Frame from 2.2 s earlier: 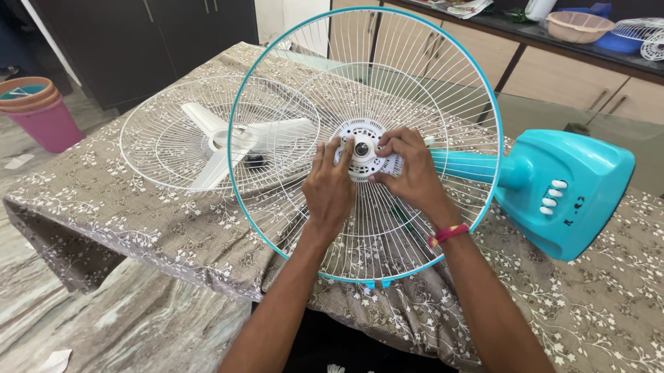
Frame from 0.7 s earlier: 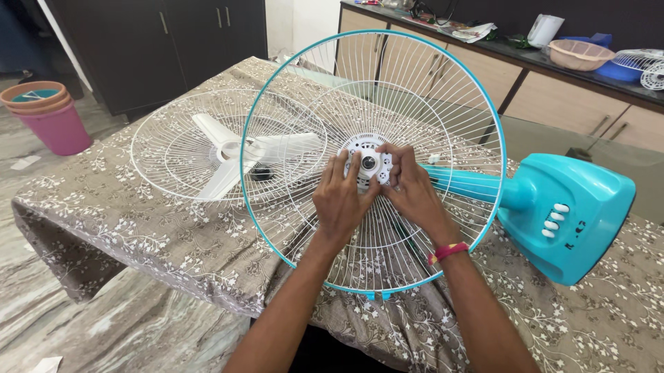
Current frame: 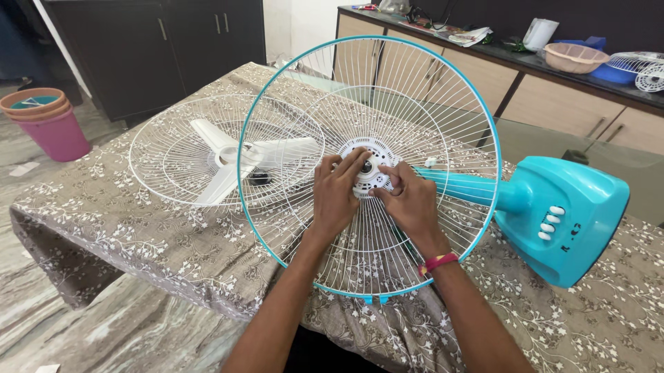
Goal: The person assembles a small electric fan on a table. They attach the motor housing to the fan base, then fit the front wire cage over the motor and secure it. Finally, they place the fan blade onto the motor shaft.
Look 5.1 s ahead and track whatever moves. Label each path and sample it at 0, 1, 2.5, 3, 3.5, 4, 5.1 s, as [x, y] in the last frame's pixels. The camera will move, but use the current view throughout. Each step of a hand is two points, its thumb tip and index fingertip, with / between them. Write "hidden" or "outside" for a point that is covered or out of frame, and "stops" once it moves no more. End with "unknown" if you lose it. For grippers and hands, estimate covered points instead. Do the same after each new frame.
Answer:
left hand: [353, 181]/[367, 151] [351, 177]/[361, 155] [375, 186]/[354, 157] [351, 180]/[356, 156] [347, 177]/[349, 165] [342, 185]/[350, 157] [344, 188]/[353, 152]
right hand: [372, 190]/[395, 186] [367, 195]/[381, 175] [370, 193]/[372, 151] [369, 180]/[374, 154] [365, 186]/[375, 157] [352, 182]/[384, 163] [358, 181]/[383, 169]

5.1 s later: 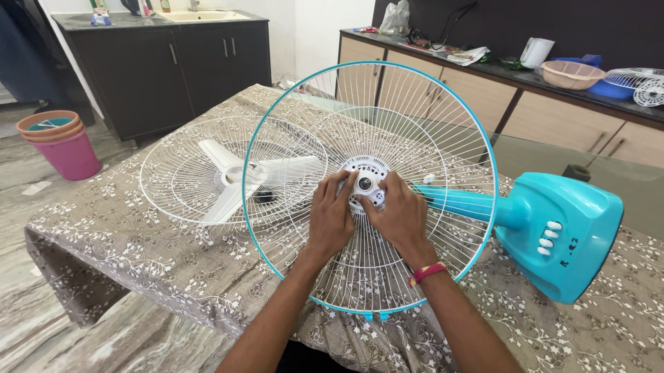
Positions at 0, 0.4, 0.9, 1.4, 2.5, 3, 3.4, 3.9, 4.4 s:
translucent white three-wing fan blade: [241, 174] [241, 174] [241, 174] [241, 174] [241, 174] [242, 172] [194, 100] [291, 104] [385, 171]
left hand: [345, 206]/[353, 171] [358, 202]/[352, 177] [351, 196]/[354, 175] [346, 188]/[362, 166] [231, 210]/[213, 191] [237, 217]/[222, 210] [195, 172]/[197, 170] [290, 196]/[298, 207] [338, 248]/[345, 248]
right hand: [358, 199]/[383, 187] [365, 201]/[383, 187] [372, 209]/[381, 190] [370, 210]/[379, 195] [373, 210]/[381, 196] [374, 211]/[382, 195] [373, 210]/[381, 196] [373, 211]/[380, 194] [462, 172]/[434, 160]

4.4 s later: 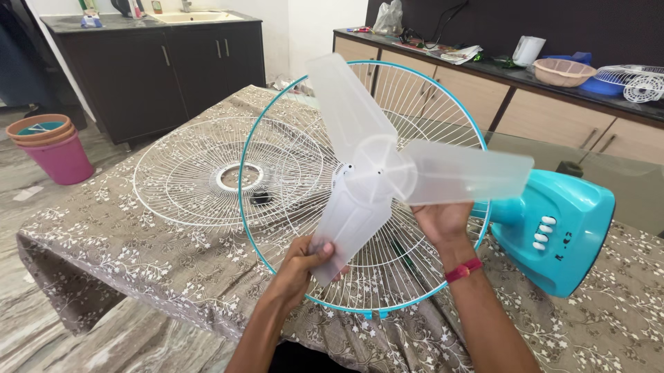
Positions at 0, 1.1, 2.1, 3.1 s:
translucent white three-wing fan blade: [378, 171] [355, 185] [368, 181] [361, 179]
left hand: [332, 248]/[339, 248] [356, 187]/[347, 190] [363, 177]/[360, 166] [362, 179]/[345, 175]
right hand: [454, 171]/[427, 159] [421, 194]/[385, 174] [390, 191]/[383, 183] [406, 179]/[397, 171]

